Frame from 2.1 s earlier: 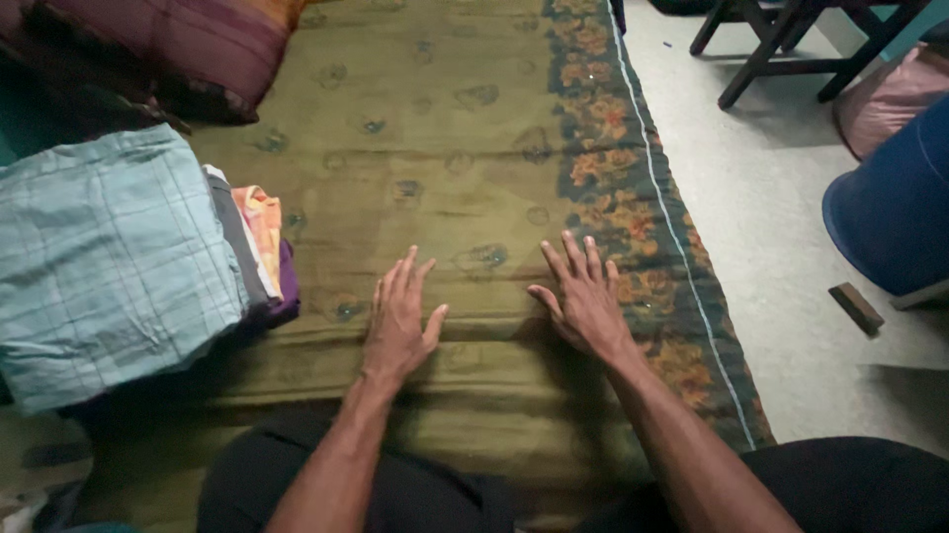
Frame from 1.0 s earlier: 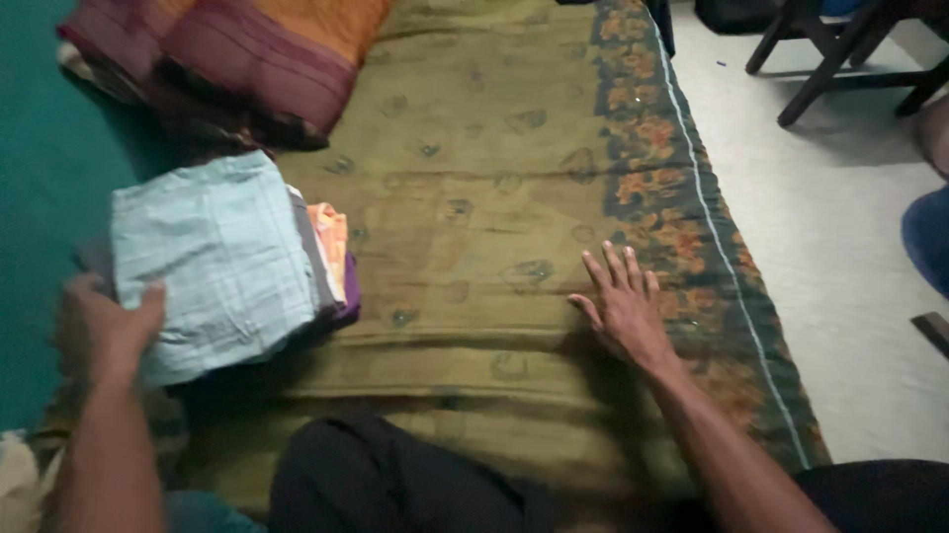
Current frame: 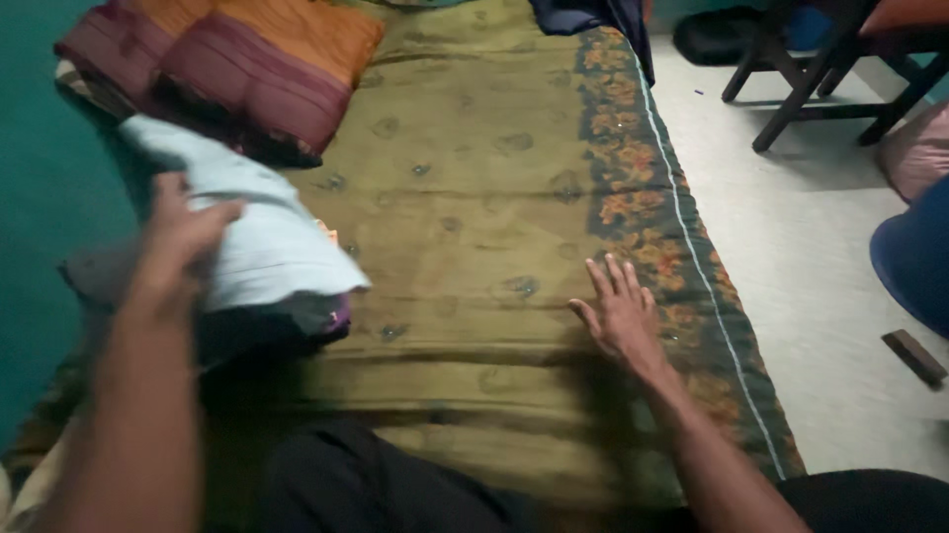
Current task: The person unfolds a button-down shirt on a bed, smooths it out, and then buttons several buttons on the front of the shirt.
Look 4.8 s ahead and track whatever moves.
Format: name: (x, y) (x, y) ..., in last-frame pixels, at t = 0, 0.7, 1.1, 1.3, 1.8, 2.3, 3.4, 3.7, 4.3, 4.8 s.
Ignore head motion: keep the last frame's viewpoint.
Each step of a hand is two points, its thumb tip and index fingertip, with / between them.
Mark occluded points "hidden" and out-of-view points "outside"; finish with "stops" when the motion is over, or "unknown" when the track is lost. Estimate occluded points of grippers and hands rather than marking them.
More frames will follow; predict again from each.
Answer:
light blue plaid button-down shirt: (264, 234) (557, 298) (553, 296) (557, 295) (527, 275) (533, 330) (532, 311) (564, 321) (527, 312) (533, 305)
left hand: (240, 209)/(194, 178) (526, 293)/(498, 259) (608, 334)/(586, 297) (577, 296)/(572, 289) (427, 258)/(458, 241) (430, 339)/(427, 357) (578, 320)/(572, 294) (473, 231)/(479, 240) (339, 312)/(330, 330) (488, 307)/(479, 273)
right hand: (573, 303)/(593, 260) (641, 279)/(625, 291) (652, 296)/(620, 306) (637, 285)/(616, 299) (652, 291)/(647, 291) (628, 317)/(665, 322) (639, 331)/(659, 303) (693, 326)/(698, 300) (762, 314)/(812, 288) (505, 324)/(521, 271)

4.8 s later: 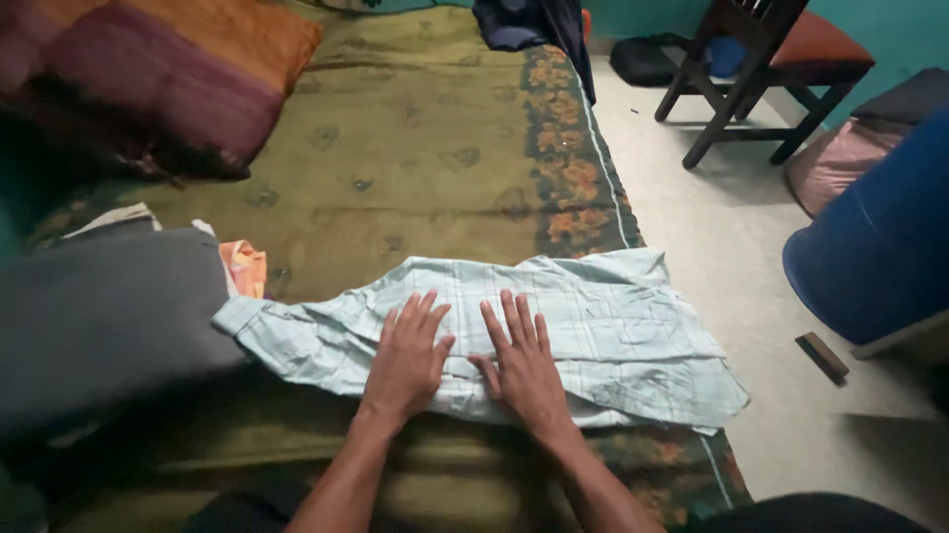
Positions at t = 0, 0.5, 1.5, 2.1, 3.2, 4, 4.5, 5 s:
light blue plaid button-down shirt: (504, 338) (504, 338) (504, 338) (504, 338) (500, 348) (492, 320) (494, 332) (505, 376)
left hand: (451, 341)/(442, 304) (448, 351)/(423, 301) (445, 311)/(427, 272) (455, 355)/(432, 311) (358, 328)/(356, 320) (365, 198)/(357, 180) (353, 291)/(346, 267) (303, 403)/(282, 419)
right hand: (470, 358)/(487, 302) (521, 345)/(537, 307) (533, 321)/(546, 282) (589, 331)/(617, 296) (639, 344)/(625, 328) (596, 191)/(606, 126) (609, 350)/(598, 309) (631, 381)/(645, 400)

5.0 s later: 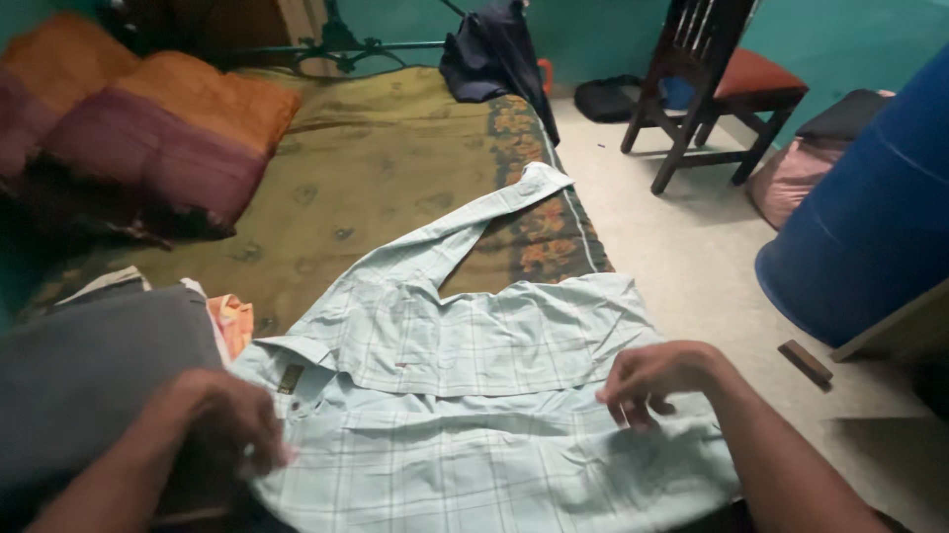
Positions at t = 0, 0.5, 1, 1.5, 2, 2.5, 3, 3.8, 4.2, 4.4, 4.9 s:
light blue plaid button-down shirt: (482, 407) (476, 394) (477, 335) (471, 359) (472, 361) (471, 351) (473, 355) (477, 344) (471, 327) (464, 331) (471, 328)
left hand: (286, 451)/(267, 469) (323, 296)/(299, 295) (293, 226)/(265, 207) (348, 423)/(308, 385) (328, 411)/(313, 398) (328, 345)/(323, 342) (314, 366)/(310, 349) (331, 370)/(322, 359) (336, 330)/(326, 309) (323, 330)/(346, 310) (349, 328)/(346, 326)
right hand: (605, 403)/(620, 421) (625, 297)/(641, 293) (636, 227)/(661, 204) (642, 469)/(597, 367) (625, 365)/(625, 352) (635, 345)/(626, 328) (657, 345)/(638, 320) (662, 334)/(646, 310) (652, 324)/(638, 284) (519, 328)/(503, 302) (362, 351)/(363, 343)

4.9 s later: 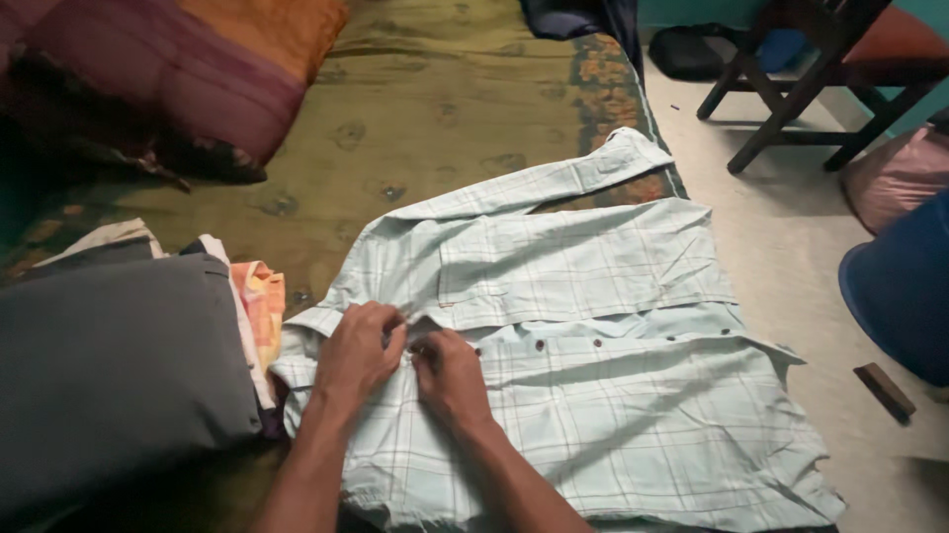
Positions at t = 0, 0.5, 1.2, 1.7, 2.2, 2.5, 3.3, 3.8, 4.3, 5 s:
left hand: (403, 330)/(399, 326) (402, 327)/(399, 325) (409, 334)/(407, 333) (409, 335)/(407, 334) (410, 344)/(407, 339) (409, 344)/(407, 337) (412, 337)/(402, 330) (411, 340)/(404, 331) (410, 352)/(413, 329) (420, 379)/(399, 316)
right hand: (416, 357)/(417, 347) (414, 349)/(417, 338) (417, 349)/(417, 342) (419, 348)/(419, 342) (417, 348)/(420, 332) (420, 345)/(426, 338) (419, 341)/(423, 335) (416, 347)/(422, 343) (430, 353)/(421, 338) (473, 370)/(487, 326)

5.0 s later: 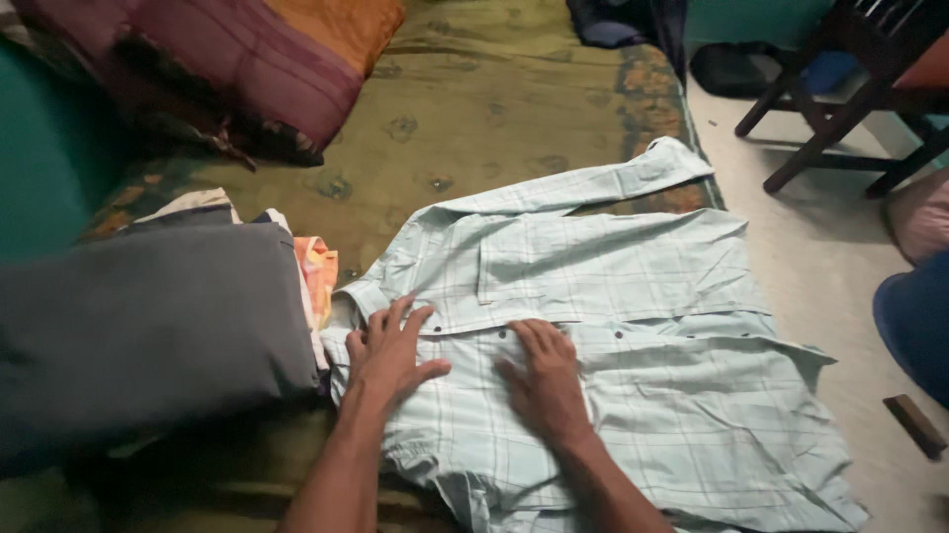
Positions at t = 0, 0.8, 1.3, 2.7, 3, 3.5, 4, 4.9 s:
light blue plaid button-down shirt: (571, 333) (571, 333) (565, 347) (564, 381) (565, 382) (566, 380) (570, 380) (574, 379)
left hand: (445, 370)/(428, 309) (492, 458)/(442, 382) (428, 421)/(412, 398) (472, 375)/(472, 373) (473, 366)/(467, 369) (479, 361)/(474, 362) (480, 363)/(478, 364) (483, 375)/(479, 366)
right hand: (498, 364)/(514, 322) (632, 466)/(648, 402) (627, 463)/(647, 421) (488, 398)/(474, 380) (490, 391)/(482, 372) (492, 382)/(489, 368) (493, 377)/(493, 358) (501, 376)/(498, 362)

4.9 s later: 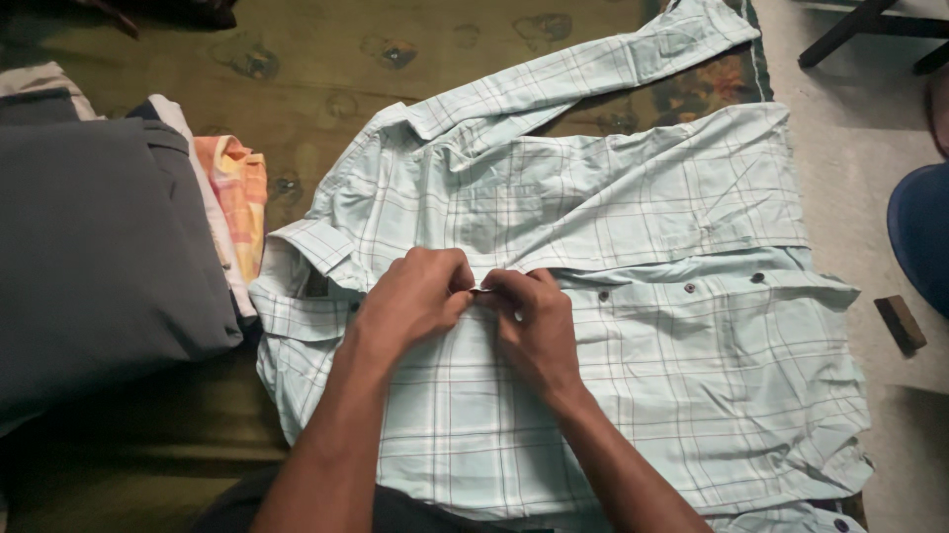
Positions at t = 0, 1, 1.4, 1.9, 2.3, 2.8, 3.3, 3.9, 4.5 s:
left hand: (467, 299)/(463, 286) (473, 292)/(464, 287) (468, 289)/(455, 289) (470, 287)/(466, 282) (470, 293)/(461, 288) (471, 301)/(468, 290) (469, 291)/(470, 280) (470, 294)/(469, 284) (485, 272)/(473, 273)
right hand: (490, 301)/(487, 283) (484, 295)/(489, 279) (477, 313)/(486, 302) (479, 308)/(483, 292) (480, 303)/(491, 272) (489, 301)/(495, 281) (490, 296)/(494, 274) (488, 293)/(489, 286) (500, 290)/(493, 287)

